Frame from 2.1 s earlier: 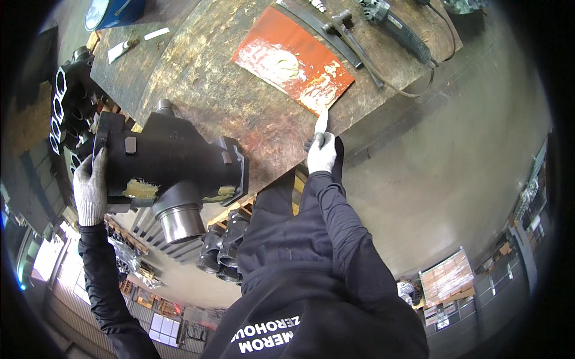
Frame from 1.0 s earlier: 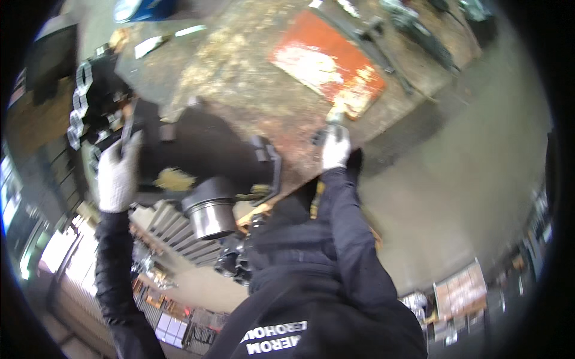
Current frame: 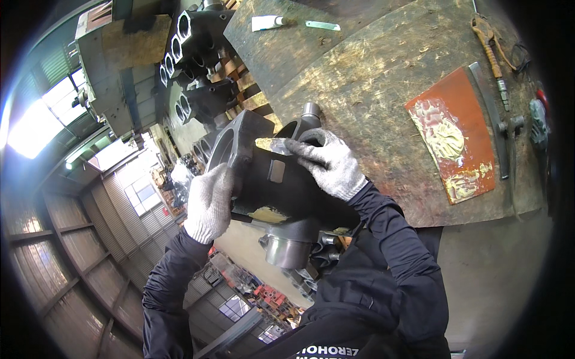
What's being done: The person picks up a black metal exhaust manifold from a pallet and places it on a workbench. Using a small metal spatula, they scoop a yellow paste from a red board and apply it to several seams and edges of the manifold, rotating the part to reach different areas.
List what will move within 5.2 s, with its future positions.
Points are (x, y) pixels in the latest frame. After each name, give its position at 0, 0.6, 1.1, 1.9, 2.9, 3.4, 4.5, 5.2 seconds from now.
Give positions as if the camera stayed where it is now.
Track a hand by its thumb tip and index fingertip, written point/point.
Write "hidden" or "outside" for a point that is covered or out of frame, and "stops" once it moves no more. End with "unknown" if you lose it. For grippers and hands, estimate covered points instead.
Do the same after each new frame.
small metal spatula: (284, 146) (283, 141) (280, 140) (281, 145) (292, 145) (280, 140) (293, 144) (327, 140)
left hand: (232, 174)/(233, 182) (232, 177)/(234, 175) (232, 177)/(234, 176) (233, 176)/(234, 177) (232, 174)/(236, 174) (231, 175)/(236, 178) (232, 174)/(234, 173) (226, 176)/(224, 165)
right hand: (301, 161)/(288, 145) (302, 158)/(288, 142) (297, 151)/(283, 138) (298, 158)/(283, 145) (308, 158)/(296, 144) (296, 151)/(282, 138) (312, 158)/(297, 142) (337, 156)/(328, 139)

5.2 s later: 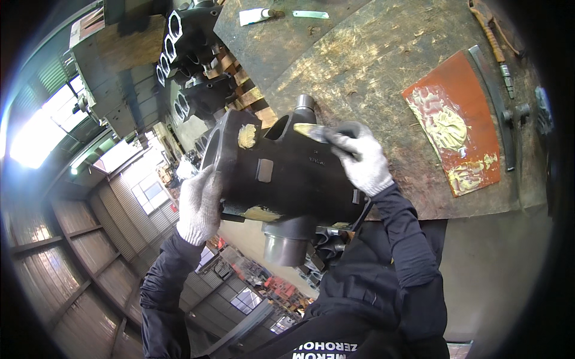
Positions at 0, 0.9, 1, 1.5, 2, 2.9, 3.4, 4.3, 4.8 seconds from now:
black cast metal manifold: (287, 175) (291, 175) (287, 174) (287, 174) (287, 174) (288, 174) (286, 173) (288, 171) (293, 195)
small metal spatula: (320, 134) (370, 195) (361, 199) (350, 206) (351, 210) (349, 205) (354, 201) (362, 225) (417, 255)
left hand: (216, 177)/(216, 165) (193, 182)/(193, 162) (188, 179)/(191, 163) (189, 180)/(190, 165) (192, 183)/(193, 165) (187, 172)/(195, 172) (189, 177)/(191, 165) (191, 149)/(196, 147) (247, 160)/(242, 143)
right hand: (332, 149)/(321, 133) (373, 213)/(376, 198) (363, 219)/(366, 203) (349, 226)/(350, 208) (358, 215)/(345, 214) (345, 225)/(350, 204) (352, 220)/(355, 198) (359, 243)/(372, 228) (393, 267)/(405, 260)

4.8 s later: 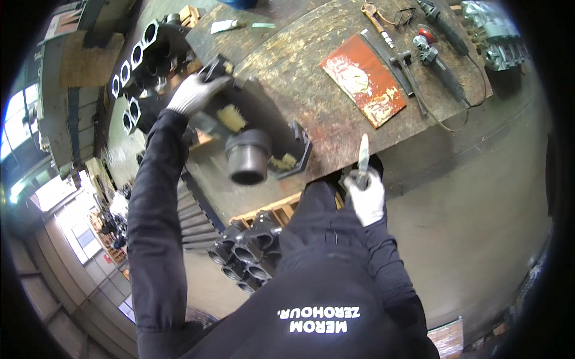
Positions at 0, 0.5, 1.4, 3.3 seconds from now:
black cast metal manifold: (252, 121) (246, 151) (266, 177) (289, 169)
small metal spatula: (363, 163) (380, 133) (237, 90) (392, 116)
left hand: (226, 80)/(216, 85) (257, 160)/(236, 160) (294, 238)/(284, 229) (254, 237)/(261, 218)
right hand: (347, 182)/(355, 174) (366, 150)/(370, 150) (240, 119)/(253, 107) (372, 136)/(384, 133)

